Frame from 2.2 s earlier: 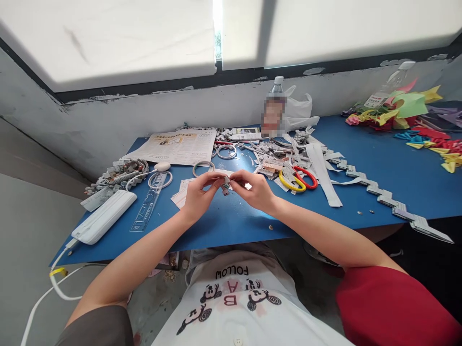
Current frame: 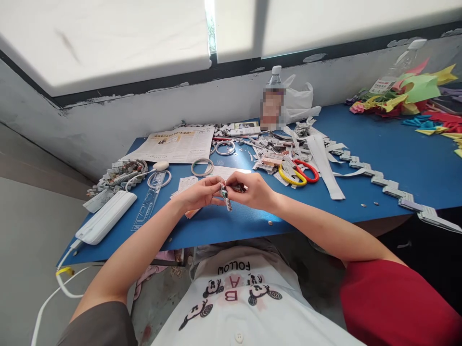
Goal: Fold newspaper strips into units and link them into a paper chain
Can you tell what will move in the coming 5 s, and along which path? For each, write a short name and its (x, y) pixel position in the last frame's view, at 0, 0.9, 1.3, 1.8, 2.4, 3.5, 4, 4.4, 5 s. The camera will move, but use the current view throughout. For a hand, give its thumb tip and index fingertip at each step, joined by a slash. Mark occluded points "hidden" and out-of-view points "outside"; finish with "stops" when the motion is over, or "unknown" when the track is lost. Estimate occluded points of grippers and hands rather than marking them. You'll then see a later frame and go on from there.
short folded newspaper chain piece: (226, 196) (224, 199) (228, 196) (215, 197) (223, 188) (230, 186) stops
left hand: (223, 186)/(223, 187) (225, 188)/(224, 188) (227, 186)/(225, 186) (218, 183)/(215, 186) (222, 178)/(220, 179) (225, 182)/(221, 179) (226, 181)/(219, 177) (226, 182)/(223, 177) (224, 182)/(224, 173)
right hand: (228, 190)/(228, 190) (226, 191)/(226, 190) (228, 189)/(231, 190) (235, 181)/(233, 184) (230, 180)/(226, 176) (227, 178)/(230, 178) (226, 178)/(227, 173) (224, 179)/(229, 181) (226, 178)/(229, 181)

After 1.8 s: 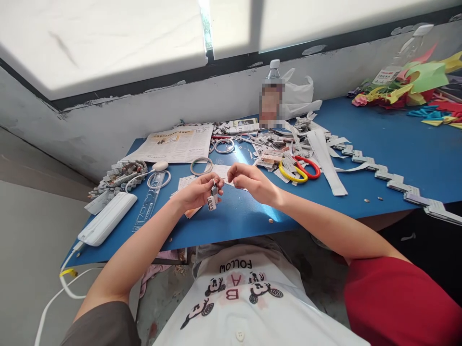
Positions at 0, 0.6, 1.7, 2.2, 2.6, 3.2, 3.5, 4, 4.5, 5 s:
short folded newspaper chain piece: (214, 196) (221, 187) (229, 185) (227, 183) (226, 186) (226, 183) (225, 182) (226, 184) (225, 184) (223, 180)
left hand: (216, 182)/(213, 185) (220, 177)/(218, 178) (224, 181)/(220, 178) (224, 180)/(218, 176) (224, 181)/(221, 176) (223, 181)/(222, 172) (223, 178)/(222, 172) (223, 181)/(222, 179) (223, 180)/(222, 178) (219, 177)/(221, 169)
right hand: (233, 180)/(231, 182) (228, 179)/(224, 175) (225, 177)/(228, 176) (224, 177)/(225, 172) (222, 178)/(227, 180) (224, 177)/(228, 179) (224, 174)/(228, 177) (223, 176)/(225, 178) (223, 176)/(226, 177) (227, 176)/(226, 173)

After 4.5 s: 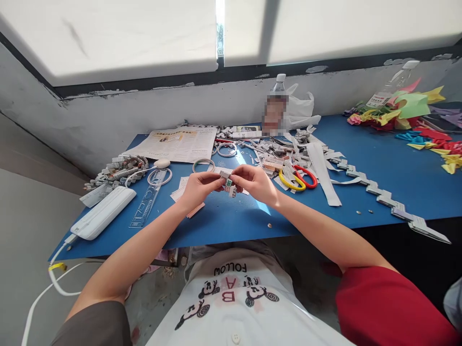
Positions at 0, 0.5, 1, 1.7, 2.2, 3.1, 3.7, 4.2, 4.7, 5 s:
right hand: (229, 177)/(231, 179) (233, 177)/(232, 175) (229, 179)/(232, 179) (233, 180)/(235, 180) (233, 186)/(235, 187) (234, 185)/(236, 186) (235, 183)/(235, 186) (231, 185)/(230, 186) (228, 180)/(227, 179) (228, 175)/(228, 178)

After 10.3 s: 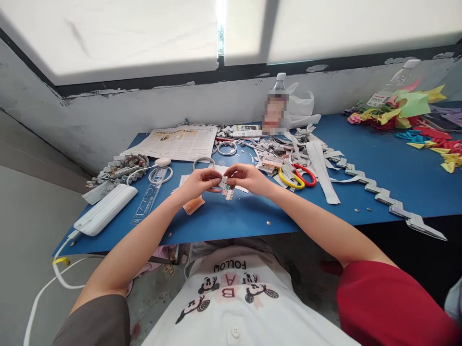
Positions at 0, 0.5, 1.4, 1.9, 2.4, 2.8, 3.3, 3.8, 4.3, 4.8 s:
short folded newspaper chain piece: (227, 188) (226, 188) (228, 191) (228, 191) (231, 191) (225, 190) (225, 179) (227, 176) (229, 180) (228, 182)

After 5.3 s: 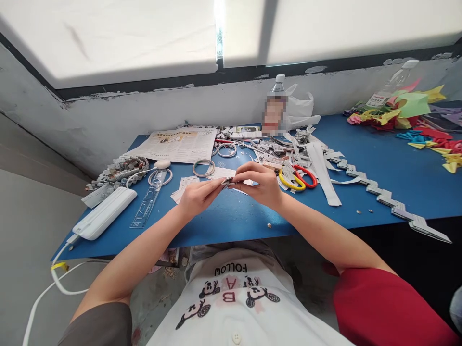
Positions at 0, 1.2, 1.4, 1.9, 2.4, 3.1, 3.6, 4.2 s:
left hand: (221, 188)/(229, 181) (222, 186)/(228, 181) (222, 185)/(227, 182) (226, 187)/(229, 187) (225, 184)/(228, 182) stops
right hand: (232, 185)/(232, 184) (232, 182)/(227, 181) (227, 183)/(228, 180) (227, 183)/(229, 184) (224, 184)/(230, 179) (226, 180)/(225, 176) (225, 181)/(230, 179) (226, 179)/(227, 180)

